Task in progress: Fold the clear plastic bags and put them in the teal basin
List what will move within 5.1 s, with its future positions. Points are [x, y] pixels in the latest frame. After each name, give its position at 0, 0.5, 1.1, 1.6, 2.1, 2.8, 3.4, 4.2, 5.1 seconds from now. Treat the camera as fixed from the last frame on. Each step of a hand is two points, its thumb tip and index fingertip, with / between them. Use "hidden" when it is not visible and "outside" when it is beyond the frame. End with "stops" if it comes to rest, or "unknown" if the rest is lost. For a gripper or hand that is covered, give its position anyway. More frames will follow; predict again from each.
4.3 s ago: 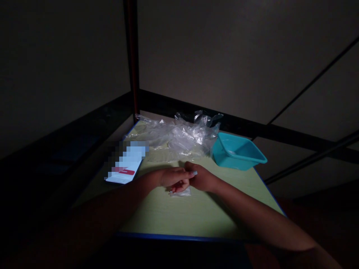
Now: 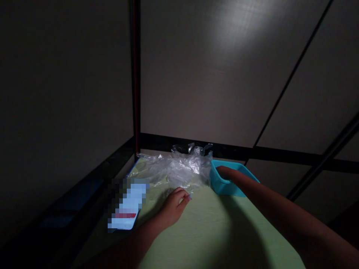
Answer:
clear plastic bag: [154, 169] [154, 169] [154, 169] [154, 169] [154, 170] [182, 199] [178, 199] [181, 197] [183, 206]
left hand: [190, 196]/[189, 203] [191, 199]/[191, 206] [192, 202]/[191, 208] [193, 206]/[192, 204] [191, 202]/[190, 201] unknown
right hand: [212, 174]/[211, 175] [218, 172]/[216, 173] [217, 155]/[217, 158] [168, 172]/[163, 172] [157, 167]/[153, 167] [184, 190]/[183, 189] [176, 207]/[182, 201] [193, 183]/[189, 191] [188, 190]/[186, 194]

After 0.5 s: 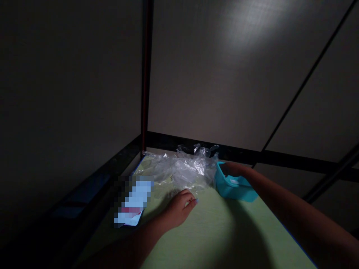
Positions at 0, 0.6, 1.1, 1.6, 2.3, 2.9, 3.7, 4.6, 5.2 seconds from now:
clear plastic bag: [160, 168] [160, 168] [160, 168] [159, 168] [187, 199] [183, 199] [186, 197] [187, 206] [184, 198]
right hand: [224, 174]/[221, 175] [223, 157]/[223, 160] [173, 172]/[168, 171] [162, 165]/[159, 165] [189, 190]/[188, 189] [181, 207]/[186, 201] [198, 184]/[194, 191] [193, 190]/[190, 195] [195, 188]/[192, 195]

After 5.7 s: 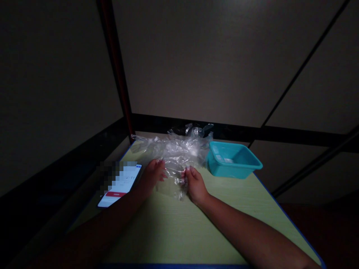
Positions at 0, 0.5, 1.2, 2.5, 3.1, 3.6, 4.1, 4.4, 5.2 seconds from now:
clear plastic bag: [173, 178] [174, 172] [173, 164] [169, 169] [172, 178] [173, 167] [174, 171] [175, 172] [173, 163]
left hand: [166, 162]/[165, 166] [163, 162]/[163, 169] [160, 157]/[166, 156] unknown
right hand: [186, 167]/[183, 175] [196, 164]/[187, 169] [183, 171]/[188, 157] [184, 168]/[182, 170] [187, 169]/[186, 174] [181, 176]/[176, 167] [186, 167]/[183, 171] [193, 162]/[188, 171] [182, 169]/[187, 169]

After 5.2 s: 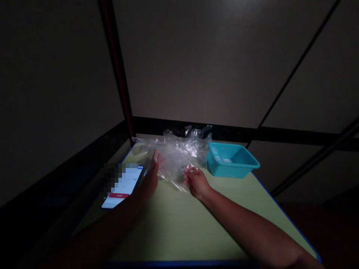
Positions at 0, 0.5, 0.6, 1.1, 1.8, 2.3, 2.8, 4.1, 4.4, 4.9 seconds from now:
clear plastic bag: [174, 164] [172, 166] [173, 164] [172, 179] [180, 196] [184, 204] [184, 206] [179, 214] [181, 213] [179, 216]
left hand: [157, 159]/[155, 150] [165, 170]/[157, 150] [167, 171]/[162, 151] [152, 169]/[154, 147] [183, 223]/[190, 185] [182, 190]/[185, 180] [187, 206]/[192, 190] [176, 178]/[171, 181] [173, 173]/[171, 168] [185, 215]/[189, 184]
right hand: [183, 170]/[187, 170] [187, 168]/[191, 162] [186, 169]/[191, 160] [195, 183]/[194, 173] [205, 195]/[201, 190] [198, 189]/[202, 185] [197, 197]/[190, 199] [197, 191]/[200, 193] [202, 188]/[200, 182] [196, 215]/[189, 187]

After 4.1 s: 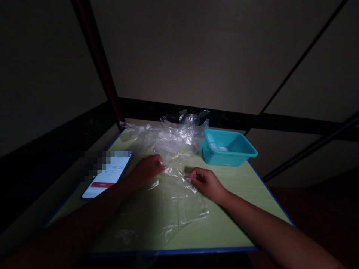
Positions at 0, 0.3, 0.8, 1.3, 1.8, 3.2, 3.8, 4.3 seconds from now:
clear plastic bag: [167, 203] [170, 202] [168, 205] [162, 208] [165, 207] [168, 200] [167, 204] [174, 193]
left hand: [165, 166]/[160, 169] [162, 161]/[161, 156] [174, 203]/[180, 172] [165, 170]/[163, 164] [168, 175]/[164, 169] [168, 160]/[166, 160] [167, 163]/[166, 164] [175, 191]/[179, 165]
right hand: [188, 180]/[191, 182] [194, 177]/[193, 171] [185, 204]/[180, 175] [188, 226]/[175, 185] [189, 223]/[176, 184] [195, 230]/[177, 185] [194, 231]/[178, 184] [187, 211]/[182, 172]

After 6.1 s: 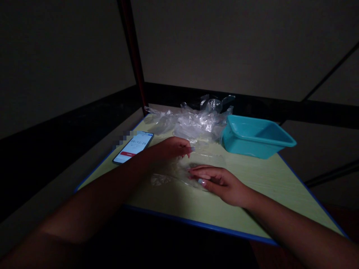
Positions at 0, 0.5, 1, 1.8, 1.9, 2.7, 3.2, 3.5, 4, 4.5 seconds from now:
clear plastic bag: [185, 166] [186, 168] [188, 171] [192, 170] [191, 170] [191, 168] [188, 166] stops
left hand: [193, 150]/[188, 158] [181, 164]/[183, 162] [178, 170]/[176, 169] [180, 162]/[176, 163] [181, 162]/[179, 162] [180, 167]/[182, 153] [181, 166]/[189, 143] [175, 174]/[188, 147] [181, 163]/[186, 140] [182, 138]/[174, 142]
right hand: [200, 183]/[189, 176] [200, 180]/[189, 173] [202, 177]/[195, 173] [201, 194]/[208, 190] [201, 193]/[202, 183] [201, 231]/[181, 183] [201, 231]/[180, 184] [201, 233]/[180, 184] [201, 233]/[180, 183] [199, 241]/[177, 187]

